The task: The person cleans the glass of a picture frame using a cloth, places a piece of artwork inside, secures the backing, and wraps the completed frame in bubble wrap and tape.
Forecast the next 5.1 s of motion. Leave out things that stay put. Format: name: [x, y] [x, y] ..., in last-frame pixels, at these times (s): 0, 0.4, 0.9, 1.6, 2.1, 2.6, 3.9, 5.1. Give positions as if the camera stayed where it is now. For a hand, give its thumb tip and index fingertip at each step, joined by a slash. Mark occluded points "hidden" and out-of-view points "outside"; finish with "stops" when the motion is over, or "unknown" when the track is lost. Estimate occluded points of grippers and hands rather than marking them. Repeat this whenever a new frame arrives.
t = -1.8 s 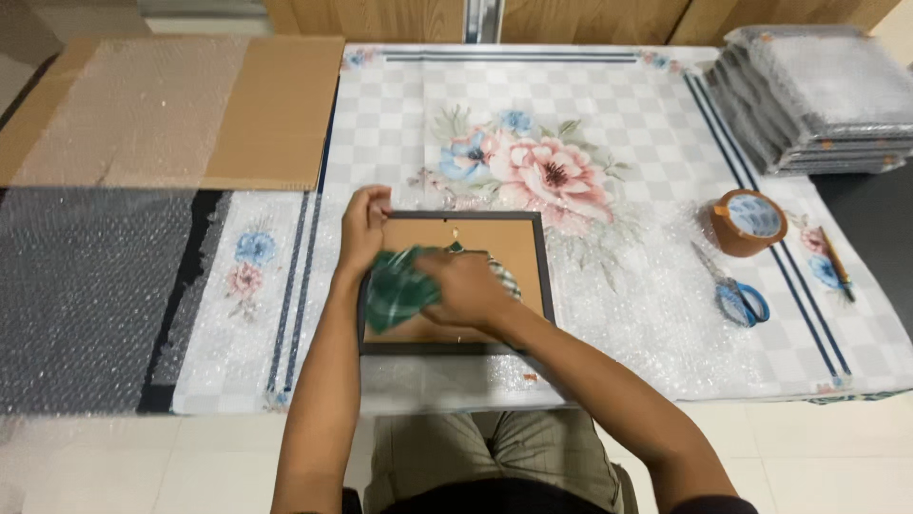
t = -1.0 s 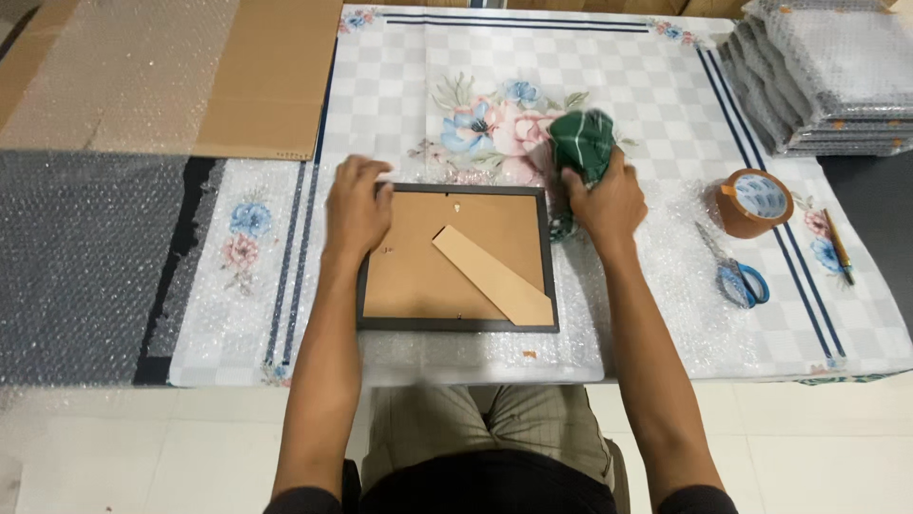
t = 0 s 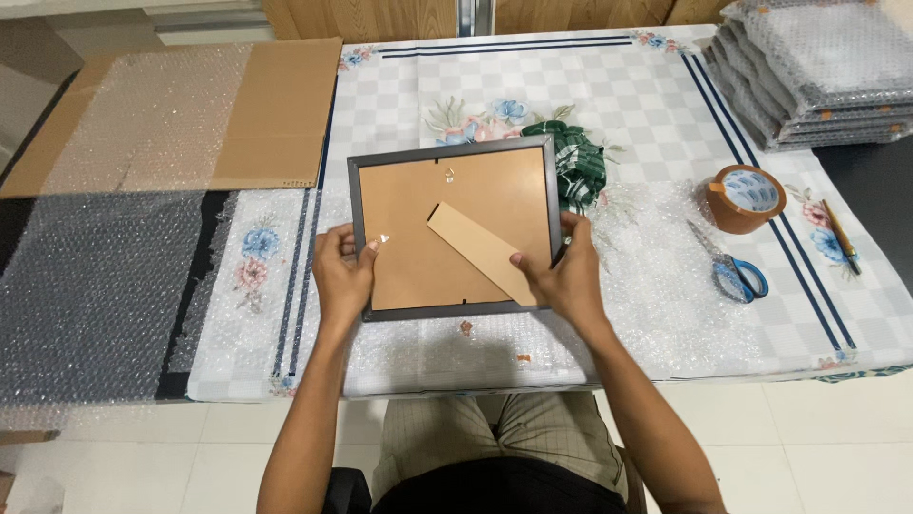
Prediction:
black picture frame: [456, 228] [454, 198] [446, 228] [487, 166] [453, 252] [458, 270] [451, 268] [440, 264]
green plaid cloth: [576, 163] [576, 163] [576, 163] [576, 163] [576, 163] [576, 163] [576, 163] [398, 250]
left hand: [373, 248]/[357, 230] [364, 224]/[338, 198] [357, 228]/[342, 230] [379, 161]/[373, 165] [378, 259]/[359, 251] [381, 273]/[366, 272] [347, 268]/[361, 257] [366, 268]/[359, 235]
right hand: [516, 263]/[563, 217] [542, 225]/[558, 191] [538, 210]/[543, 207] [577, 150]/[580, 149] [532, 247]/[544, 239] [532, 283]/[551, 219] [528, 230]/[539, 207] [458, 263]/[455, 245]

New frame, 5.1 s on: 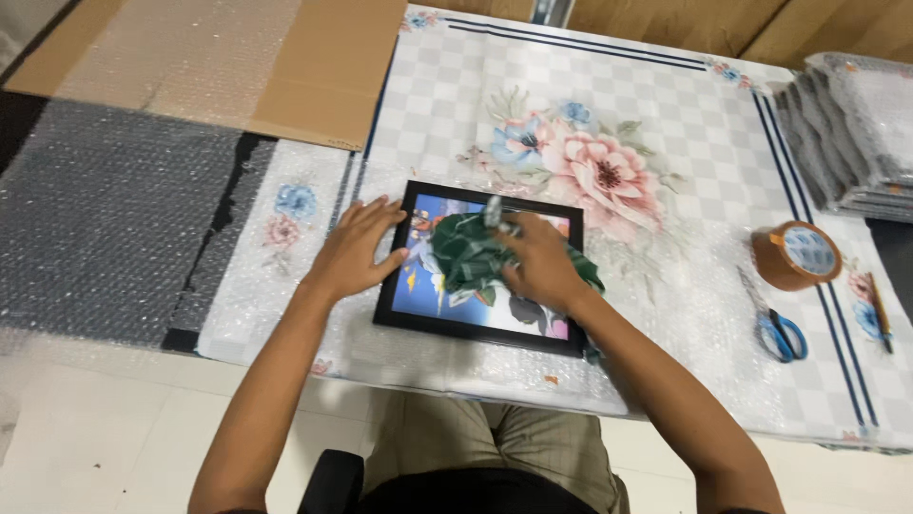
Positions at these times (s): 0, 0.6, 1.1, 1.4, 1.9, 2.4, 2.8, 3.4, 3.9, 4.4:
green plaid cloth: [481, 254] [399, 219] [526, 229] [442, 198] [557, 259] [655, 175] [657, 172] [610, 151] [420, 219] [544, 235]
right hand: [503, 268]/[502, 248] [400, 259]/[390, 216] [529, 276]/[535, 250] [448, 231]/[456, 203] [577, 277]/[586, 247] [557, 263]/[586, 244] [572, 266]/[590, 238] [583, 171]/[588, 139] [419, 282]/[412, 245] [536, 271]/[550, 244]

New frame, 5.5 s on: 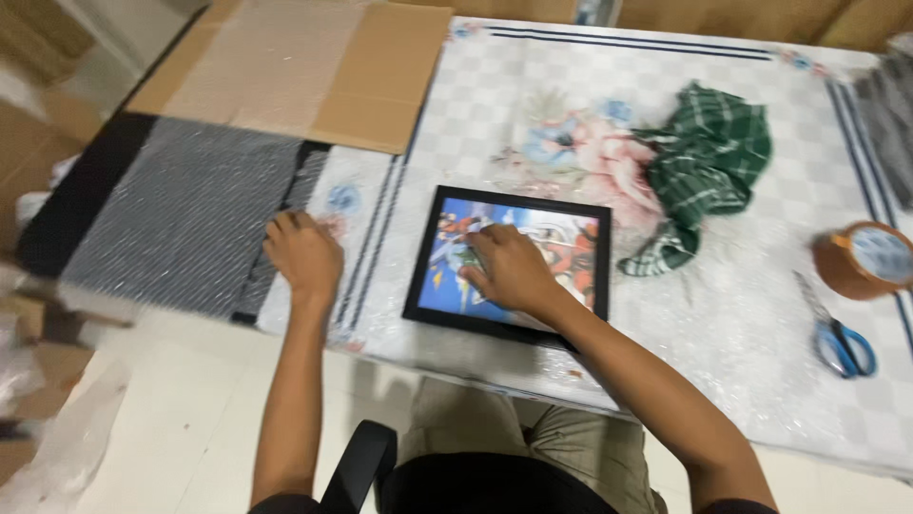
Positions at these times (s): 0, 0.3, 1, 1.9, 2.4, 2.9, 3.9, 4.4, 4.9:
green plaid cloth: [705, 164] [705, 164] [705, 164] [717, 149] [703, 152] stops
clear bubble wrap sheet: [519, 278] [518, 274] [531, 282] [564, 289] [573, 294] [576, 292] [501, 276] [500, 271] [527, 280]
left hand: [324, 228]/[307, 223] [298, 228]/[285, 227] [539, 253]/[528, 216] [654, 245]/[663, 229] [739, 250]/[731, 241] [720, 235]/[722, 205] [437, 228]/[431, 201] [451, 225]/[436, 190] [499, 207]/[485, 157]
right hand: [466, 271]/[472, 233] [432, 262]/[440, 243] [568, 232]/[576, 214] [695, 194]/[732, 162] [758, 335]/[777, 339] [734, 329]/[743, 307] [490, 296]/[495, 254] [479, 304]/[483, 249] [753, 255]/[775, 237]

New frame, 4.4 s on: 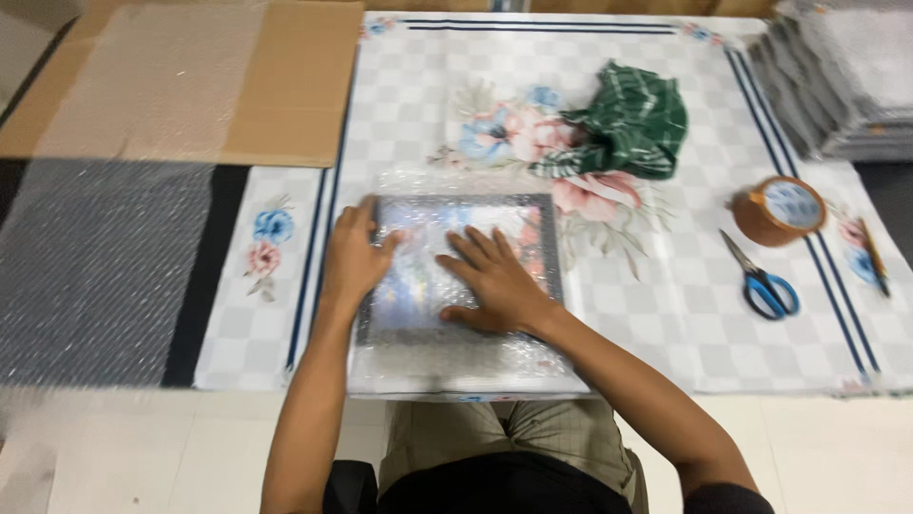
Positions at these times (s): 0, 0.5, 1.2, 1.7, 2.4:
clear bubble wrap sheet: [461, 278] [490, 284] [490, 284] [490, 284] [468, 299]
small piece of brown tape: hidden [779, 203] [762, 215] [765, 215] [361, 213]
left hand: [401, 237]/[379, 203] [448, 212]/[426, 164] [748, 219]/[735, 221] [743, 215]/[742, 216] [354, 210]/[353, 209]
right hand: [444, 316]/[439, 258] [693, 224]/[709, 204] [768, 242]/[787, 220] [774, 247]/[793, 224] [509, 275]/[495, 256]

